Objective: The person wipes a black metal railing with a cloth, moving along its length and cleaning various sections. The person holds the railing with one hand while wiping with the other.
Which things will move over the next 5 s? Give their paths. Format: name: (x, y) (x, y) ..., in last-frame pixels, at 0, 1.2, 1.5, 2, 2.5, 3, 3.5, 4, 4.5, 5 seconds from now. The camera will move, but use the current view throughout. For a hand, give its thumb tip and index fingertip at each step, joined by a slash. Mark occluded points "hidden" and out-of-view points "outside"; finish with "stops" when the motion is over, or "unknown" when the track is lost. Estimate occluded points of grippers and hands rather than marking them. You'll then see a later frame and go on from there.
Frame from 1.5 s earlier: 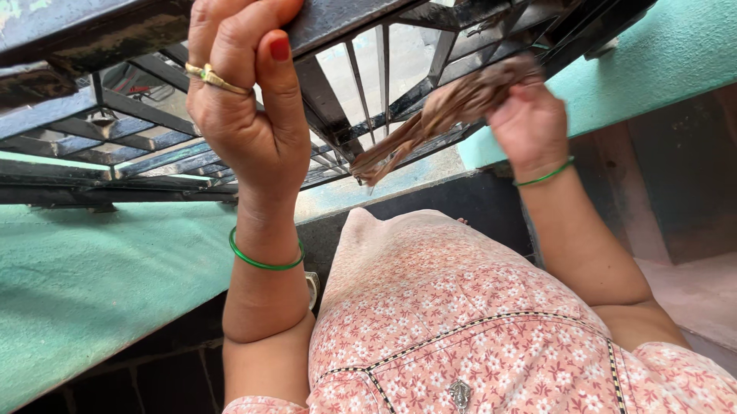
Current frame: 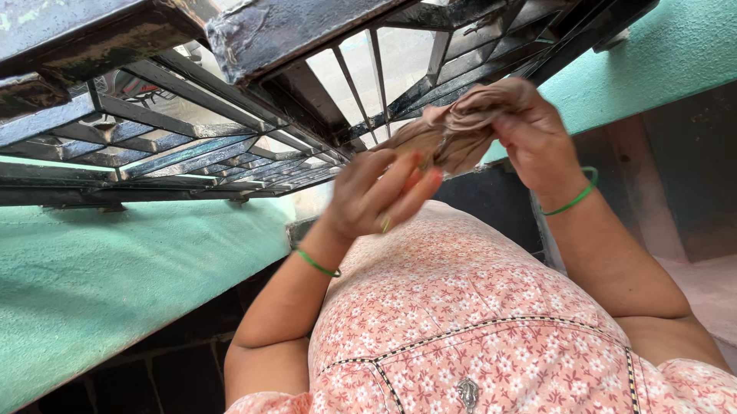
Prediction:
brown cleaning cloth: (461, 124) (429, 206) (466, 167) (514, 111) (462, 93) (482, 65) (476, 128) (498, 110) (523, 114) (517, 38)
black metal gate panel: (420, 75) (420, 75) (420, 75) (420, 75) (420, 67) (422, 63) (437, 62) (440, 59) (440, 62) (445, 57)
left hand: (434, 172)/(448, 171) (415, 203)/(435, 202) (432, 161)/(444, 151) (341, 130)/(328, 115) (354, 2)/outside outside outside outside outside outside
right hand: (494, 119)/(486, 108) (468, 205)/(463, 138) (500, 203)/(493, 160) (528, 100)/(531, 76) (465, 90)/(460, 70) (479, 96)/(475, 88) (495, 108)/(481, 93) (504, 111)/(500, 90) (554, 45)/(563, 33) (511, 52)/(511, 32)

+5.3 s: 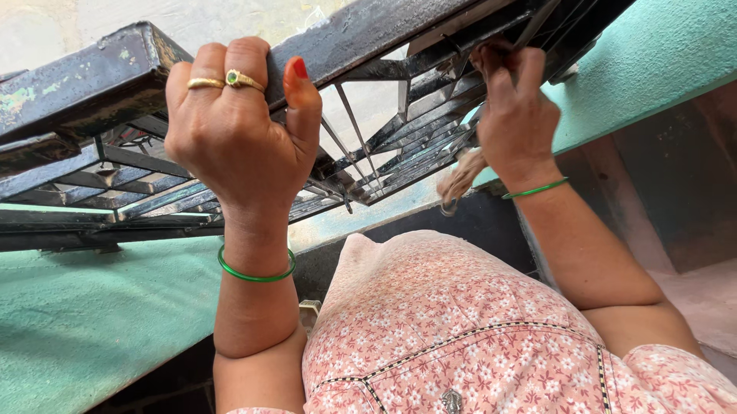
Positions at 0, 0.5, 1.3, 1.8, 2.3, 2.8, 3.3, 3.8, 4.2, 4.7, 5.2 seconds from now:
brown cleaning cloth: (470, 163) (469, 150) (453, 161) (465, 113) (451, 165) (415, 116) (426, 102) (453, 161) (434, 103) (488, 173) (483, 149)
black metal gate panel: (407, 103) (408, 103) (418, 99) (420, 95) (409, 95) (404, 89) (407, 84) (406, 92) (410, 88) (428, 78) (466, 80)
left hand: (286, 60)/(265, 65) (282, 56)/(263, 66) (265, 60)/(257, 64) (260, 55)/(249, 58) (336, 101)/(325, 50) (424, 151)/(404, 104) (417, 145)/(402, 108) (404, 143)/(400, 112) (394, 144)/(398, 111) (414, 155)/(415, 128) (471, 188)/(479, 184)
right hand: (491, 85)/(492, 67) (488, 87)/(489, 71) (472, 107)/(464, 80) (453, 111)/(446, 78) (459, 129)/(456, 89) (424, 123)/(420, 96) (432, 109)/(431, 96) (458, 124)/(444, 106) (442, 112)/(427, 98) (489, 136)/(488, 120) (493, 150)/(496, 109)

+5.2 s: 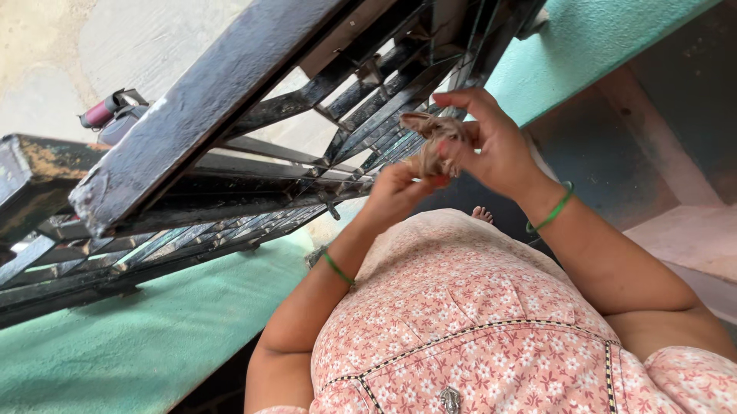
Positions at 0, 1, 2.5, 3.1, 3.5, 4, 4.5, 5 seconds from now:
brown cleaning cloth: (438, 144) (412, 101) (427, 73) (417, 87) (509, 98) (450, 84) (424, 37) (412, 79)
left hand: (440, 183)/(448, 176) (417, 143)/(420, 115) (309, 126)/(286, 99) (329, 53)/(292, 29) (323, 62)/outside (308, 75)/outside (309, 77)/outside (292, 82)/outside
right hand: (437, 151)/(437, 102) (439, 185)/(432, 136) (437, 107)/(427, 77) (422, 110)/(426, 89) (439, 82)/(424, 70) (461, 100)/(457, 77) (416, 39)/(412, 17) (417, 49)/(404, 16)

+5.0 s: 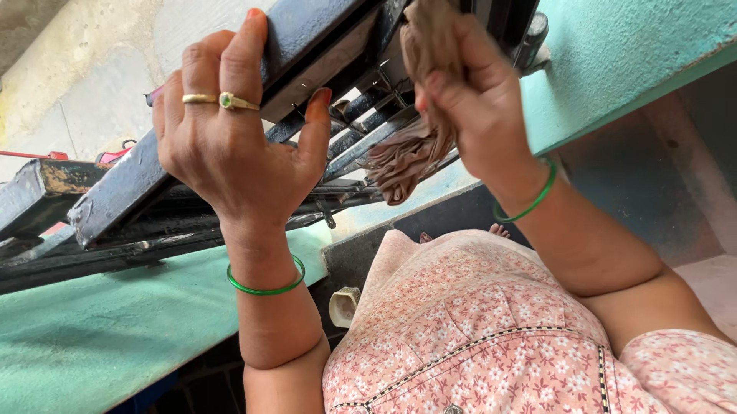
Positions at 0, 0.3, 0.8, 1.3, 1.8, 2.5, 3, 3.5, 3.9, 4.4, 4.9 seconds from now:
brown cleaning cloth: (424, 103) (417, 88) (448, 24) (447, 82) (440, 26) (437, 54) (469, 86) (464, 91) (444, 92) hidden hidden
black metal gate panel: (346, 121) (336, 125) (326, 127) (316, 133) (321, 139) (308, 151) (318, 154) (325, 152) (328, 149) (335, 137) (338, 131)
left hand: (307, 102)/(259, 31) (298, 106)/(252, 34) (283, 102)/(240, 36) (279, 103)/(231, 43) (288, 101)/(239, 41) (282, 97)/(250, 61) (278, 107)/(246, 65) (288, 103)/(256, 57) (296, 95)/(270, 53) (300, 88)/(270, 22) (301, 86)/(273, 18)
right hand: (431, 76)/(421, 45) (435, 115)/(425, 106) (408, 31)/(430, 12) (435, 67)/(460, 75) (450, 49)/(422, 19) (458, 71)/(435, 62) (463, 87)/(467, 57) (479, 111)/(462, 92) (455, 120)/(439, 97) (555, 15)/(518, 4) unknown

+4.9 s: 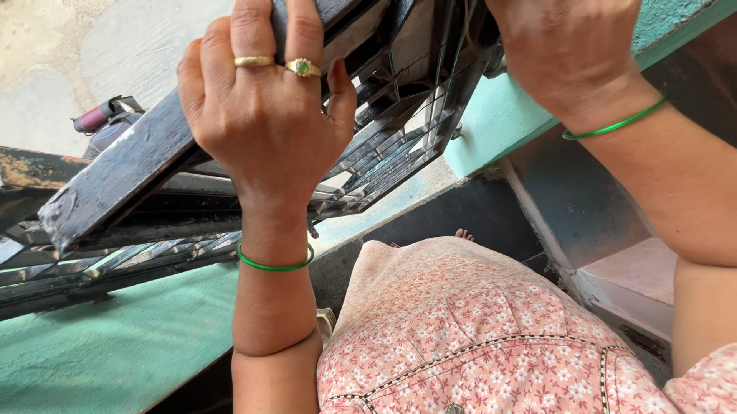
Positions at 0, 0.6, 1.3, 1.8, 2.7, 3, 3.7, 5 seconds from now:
brown cleaning cloth: hidden (495, 92) (500, 49) (464, 43) (460, 100) (560, 132) (454, 79) (491, 134)
left hand: (312, 75)/outside (312, 69)/outside (306, 68)/(294, 3) (307, 69)/(299, 1) (299, 73)/(294, 4) (298, 76)/(294, 16) (301, 73)/(300, 15) (309, 85)/(297, 3)

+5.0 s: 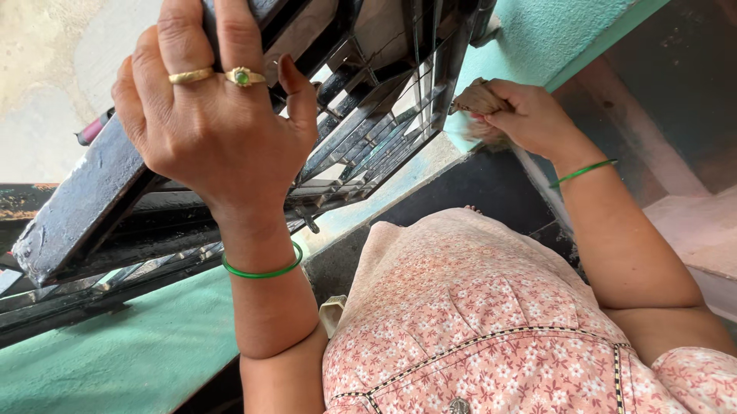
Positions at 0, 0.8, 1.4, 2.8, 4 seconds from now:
brown cleaning cloth: (481, 106) (501, 104) (460, 124) outside (425, 112)
black metal gate panel: (322, 127) (329, 119) (329, 119) (342, 124) (325, 140)
left hand: (262, 79)/outside (467, 157)/(457, 144) (472, 136)/(466, 129) (303, 36)/(220, 23) (298, 29)/(239, 14)
right hand: (487, 118)/(476, 106) (527, 99)/(519, 72) (486, 150)/(474, 108) outside outside

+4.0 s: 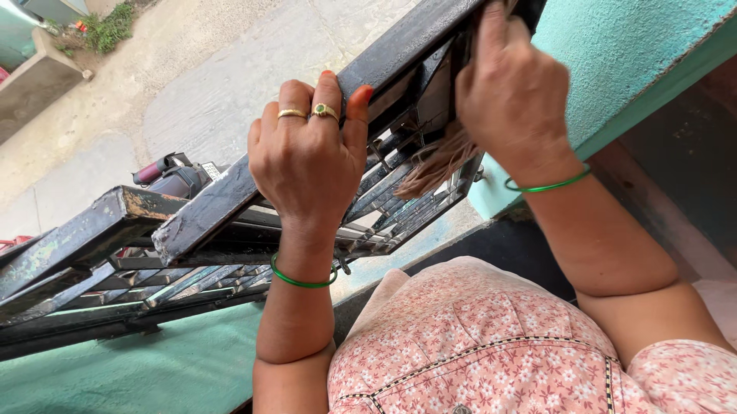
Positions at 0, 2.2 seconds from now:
brown cleaning cloth: (447, 155) (563, 98)
right hand: (482, 60)/outside outside

